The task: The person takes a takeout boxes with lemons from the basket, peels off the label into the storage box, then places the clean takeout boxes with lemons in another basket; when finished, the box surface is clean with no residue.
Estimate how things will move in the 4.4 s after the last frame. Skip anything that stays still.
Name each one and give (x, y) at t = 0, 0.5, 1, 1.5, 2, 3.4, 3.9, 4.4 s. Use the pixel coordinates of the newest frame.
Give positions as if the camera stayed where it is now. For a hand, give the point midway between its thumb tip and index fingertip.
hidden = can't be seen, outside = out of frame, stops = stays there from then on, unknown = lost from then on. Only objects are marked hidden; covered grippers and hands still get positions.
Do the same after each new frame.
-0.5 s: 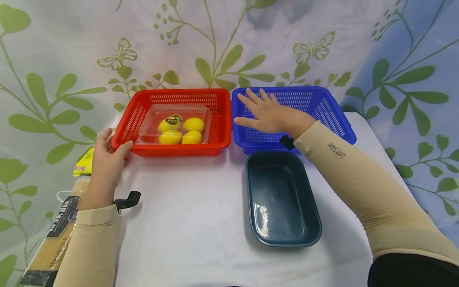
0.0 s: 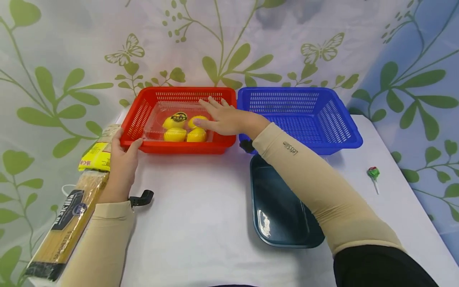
clear plastic takeout box with lemons: (180, 124) (180, 124) (179, 123) (179, 123) (178, 123) (175, 110) (174, 118) (173, 138)
black and gold sticker label: (179, 117) (179, 117) (179, 117) (179, 117) (177, 116) (174, 100) (173, 107) (172, 127)
left hand: (132, 131) (131, 132) (132, 131) (132, 131) (132, 131) (132, 131) (132, 129) (140, 126)
right hand: (199, 111) (195, 115) (202, 114) (205, 112) (204, 110) (207, 95) (210, 100) (212, 119)

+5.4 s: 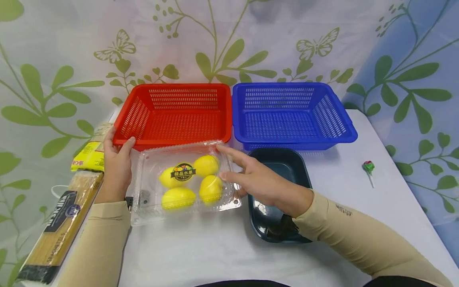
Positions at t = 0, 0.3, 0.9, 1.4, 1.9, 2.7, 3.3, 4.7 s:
black and gold sticker label: (183, 172) (188, 177) (189, 180) (188, 181) (188, 180) (187, 176) stops
left hand: (125, 130) (124, 130) (124, 130) (124, 130) (124, 131) (125, 147) (158, 168) (167, 176)
right hand: (221, 160) (223, 165) (222, 170) (222, 172) (222, 173) (222, 172) (222, 171) (214, 164)

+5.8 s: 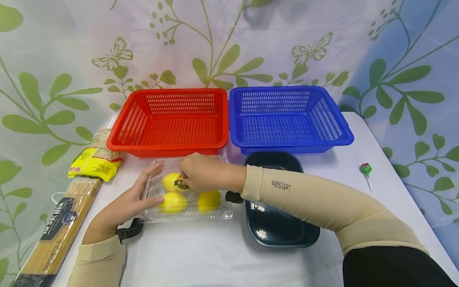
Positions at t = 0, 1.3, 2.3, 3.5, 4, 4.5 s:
black and gold sticker label: (184, 183) (206, 185) (270, 197) stops
right hand: (186, 183) (215, 178) (272, 173) (333, 146) stops

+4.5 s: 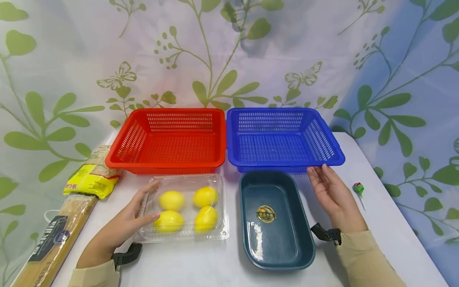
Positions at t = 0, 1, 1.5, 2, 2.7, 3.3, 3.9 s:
clear plastic takeout box with lemons: (183, 208) (180, 210) (183, 204) (234, 135) (279, 128) (274, 139) (274, 142)
left hand: (161, 198) (146, 196) (141, 182) (194, 118) (254, 110) (255, 123) (260, 124)

